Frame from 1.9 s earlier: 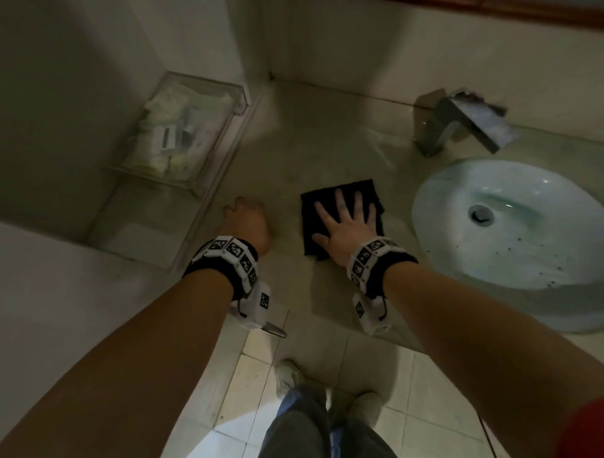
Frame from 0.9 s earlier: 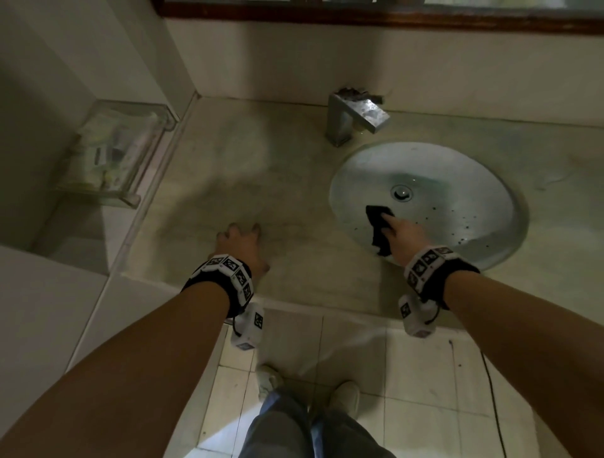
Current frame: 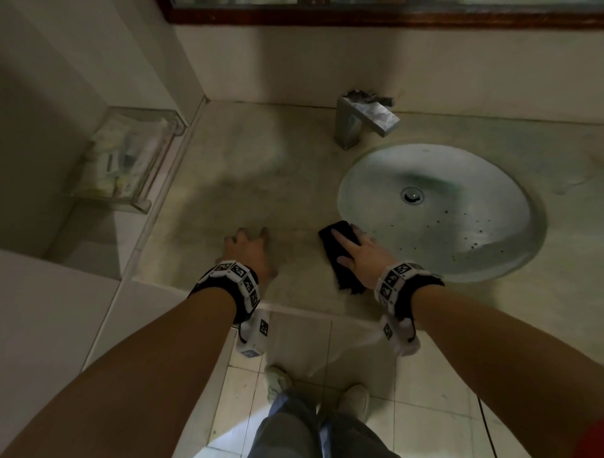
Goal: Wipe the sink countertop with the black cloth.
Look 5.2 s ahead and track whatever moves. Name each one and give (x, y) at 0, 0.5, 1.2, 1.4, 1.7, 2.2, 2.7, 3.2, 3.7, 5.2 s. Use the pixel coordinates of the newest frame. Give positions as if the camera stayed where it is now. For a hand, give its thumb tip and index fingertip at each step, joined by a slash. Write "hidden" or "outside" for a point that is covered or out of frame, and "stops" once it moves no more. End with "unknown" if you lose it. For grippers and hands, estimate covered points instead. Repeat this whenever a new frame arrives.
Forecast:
black cloth: (342, 255) (345, 251) (364, 211) (341, 190) (287, 219) (245, 255) (201, 234) (206, 174) (220, 145) (296, 214)
left hand: (280, 272)/(265, 230) (279, 271)/(266, 231) (273, 259)/(267, 234) (270, 231)/(270, 206) (227, 236)/(232, 210) (193, 254)/(200, 235) (176, 234)/(175, 211) (199, 197)/(185, 180) (202, 203)/(194, 181) (237, 221)/(236, 204)
right hand: (339, 255)/(334, 229) (345, 244)/(342, 221) (368, 202)/(370, 179) (344, 177)/(345, 151) (287, 209)/(282, 184) (238, 262)/(235, 234) (179, 249)/(179, 222) (194, 182)/(192, 163) (207, 153)/(206, 136) (287, 227)/(288, 194)

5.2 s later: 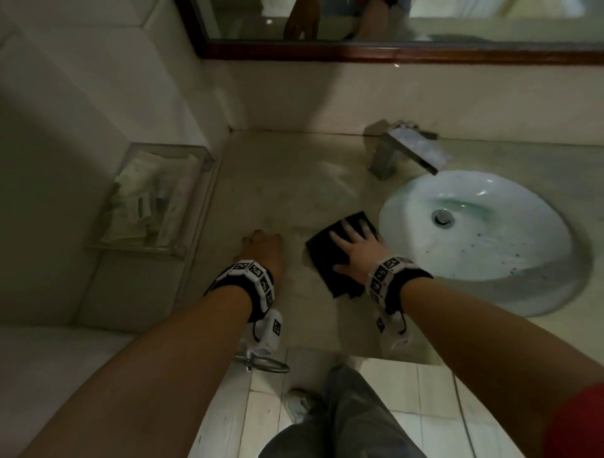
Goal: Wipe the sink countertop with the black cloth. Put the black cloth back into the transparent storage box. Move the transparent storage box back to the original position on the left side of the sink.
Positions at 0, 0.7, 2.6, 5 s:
black cloth: (342, 253) (309, 249) (142, 265) (108, 285)
left hand: (280, 263)/(275, 243) (285, 236)/(276, 236) (94, 273)/(94, 277) (165, 235)/(174, 246)
right hand: (334, 267)/(330, 231) (313, 237)/(303, 233) (108, 258)/(115, 255) (195, 170)/(204, 173)

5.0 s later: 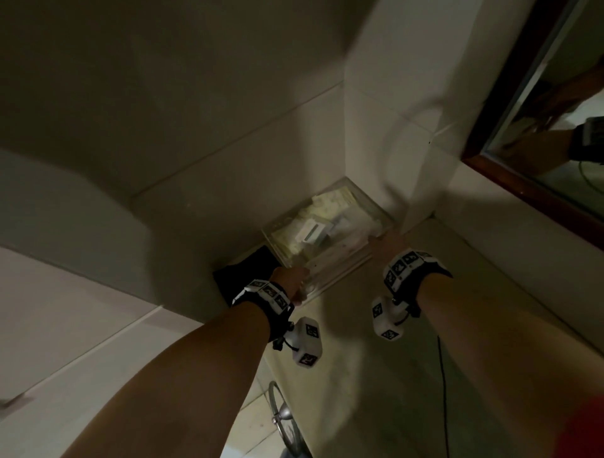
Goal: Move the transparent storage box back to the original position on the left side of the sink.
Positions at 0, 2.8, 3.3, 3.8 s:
transparent storage box with toiletries: (327, 236) (471, 316) (465, 287) (461, 272)
left hand: (308, 272)/(306, 285) (397, 292)/(395, 300) (396, 260)/(391, 265) (390, 254)/(390, 253)
right hand: (371, 238)/(375, 242) (519, 350)/(522, 363) (509, 333)/(514, 344) (496, 335)/(510, 326)

